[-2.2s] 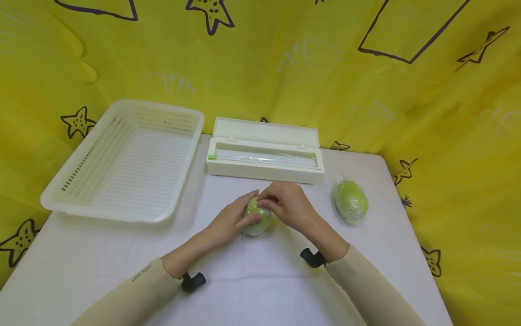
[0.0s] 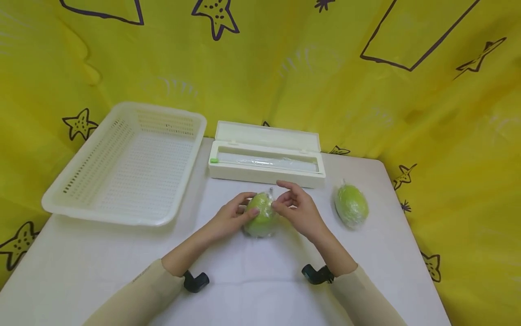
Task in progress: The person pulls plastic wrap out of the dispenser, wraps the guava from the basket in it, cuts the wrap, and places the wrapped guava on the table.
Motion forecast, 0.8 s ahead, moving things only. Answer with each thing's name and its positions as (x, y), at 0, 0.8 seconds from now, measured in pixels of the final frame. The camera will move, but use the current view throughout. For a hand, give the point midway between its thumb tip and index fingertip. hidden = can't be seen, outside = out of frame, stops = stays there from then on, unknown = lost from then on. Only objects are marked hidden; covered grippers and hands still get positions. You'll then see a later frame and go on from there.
green guava in plastic wrap: (260, 216) (313, 208)
left hand: (262, 202) (307, 202)
right hand: (277, 196) (325, 209)

